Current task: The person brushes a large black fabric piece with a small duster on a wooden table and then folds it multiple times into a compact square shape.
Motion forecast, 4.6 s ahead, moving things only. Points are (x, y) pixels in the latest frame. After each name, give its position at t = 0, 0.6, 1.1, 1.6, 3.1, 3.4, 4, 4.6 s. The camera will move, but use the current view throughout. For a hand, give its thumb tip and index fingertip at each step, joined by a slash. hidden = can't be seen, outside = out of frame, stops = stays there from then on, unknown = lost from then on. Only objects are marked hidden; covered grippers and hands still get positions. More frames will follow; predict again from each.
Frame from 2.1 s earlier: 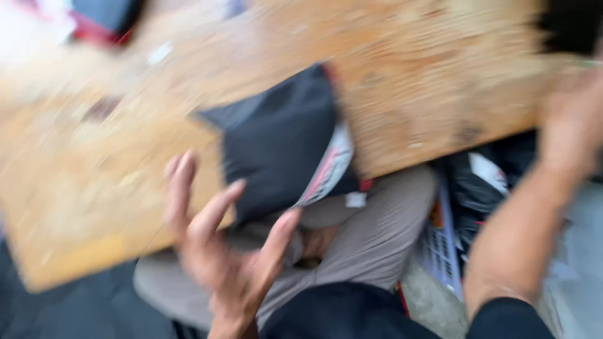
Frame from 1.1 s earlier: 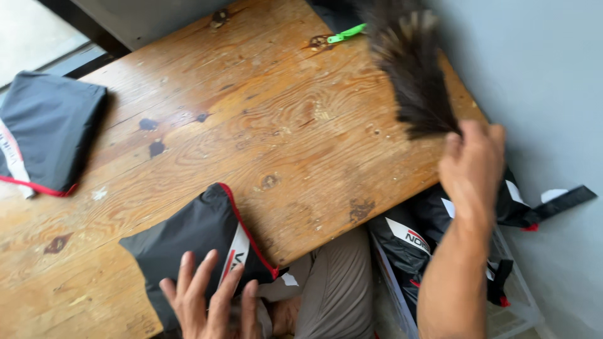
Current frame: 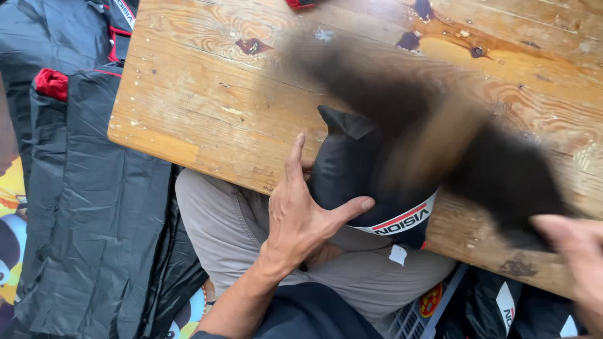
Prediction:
black zip pouch with red trim and VISION label: (367, 179) (383, 165) (388, 167) (385, 171) (403, 143) (378, 151) (359, 160) (364, 149)
brown feather duster with green floral handle: (408, 246) (358, 225) (379, 278) (510, 202) (374, 193) (403, 229) (415, 198) (376, 254)
left hand: (364, 209)/(299, 142) (315, 182)/(293, 138) (323, 179)/(311, 145) (353, 161)/(312, 91) (313, 202)/(315, 197) (300, 205)/(303, 193) (309, 196)/(311, 200) (288, 183)/(275, 169)

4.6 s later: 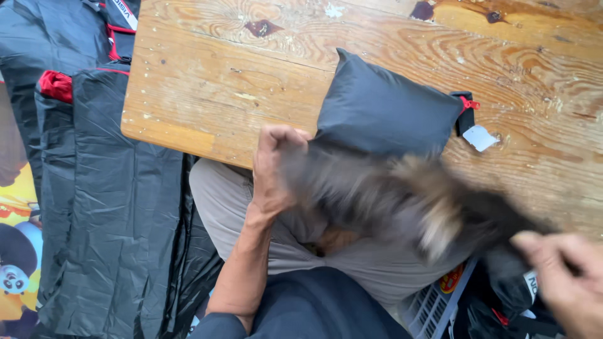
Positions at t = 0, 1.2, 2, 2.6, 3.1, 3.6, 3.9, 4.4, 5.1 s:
black zip pouch with red trim and VISION label: (386, 121) (346, 78) (329, 73) (339, 71) (359, 38) (383, 40) (378, 65) (377, 69) (365, 169)
brown feather duster with green floral handle: (429, 207) (503, 116) (410, 62) (448, 76) (473, 59) (507, 35) (452, 74) (497, 72) (431, 127)
left hand: (312, 160)/(297, 147) (329, 158)/(330, 174) (378, 156)/(393, 137) (368, 171)/(374, 172) (246, 86)/(225, 59) (359, 91)/(300, 17) (353, 103)/(325, 53) (347, 115)/(319, 31) (311, 151)/(314, 112)
right hand: (516, 238)/(523, 263) (571, 215)/(568, 257) (488, 141)/(500, 169) (487, 168)/(500, 195) unknown

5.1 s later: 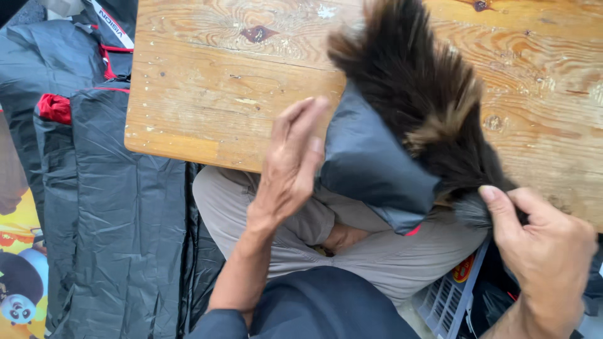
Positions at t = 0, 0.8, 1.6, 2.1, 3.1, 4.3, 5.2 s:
black zip pouch with red trim and VISION label: (375, 160) (358, 159) (352, 166) (410, 159) (402, 217) (404, 235) outside
brown feather duster with green floral handle: (435, 113) (552, 70) (446, 80) (386, 86) stops
left hand: (320, 146)/(320, 109) (347, 193)/(298, 124) (295, 183)/(267, 117) (362, 204)/(321, 129) (370, 246)/(371, 189) (355, 255)/(350, 201) outside
right hand: (495, 195)/(508, 218) (561, 145)/(559, 174) (432, 194)/(444, 212) (521, 182)/(510, 134) (462, 192)/(464, 181) (397, 277)/(421, 230) outside

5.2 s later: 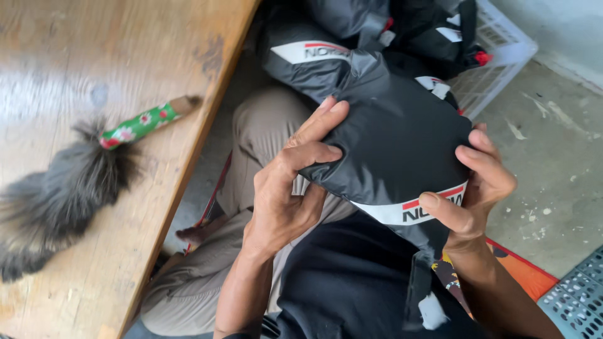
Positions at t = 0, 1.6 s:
left hand: (315, 170)/(334, 166) (132, 314)/(111, 316)
right hand: (424, 192)/(431, 203) (172, 195)/(155, 149)

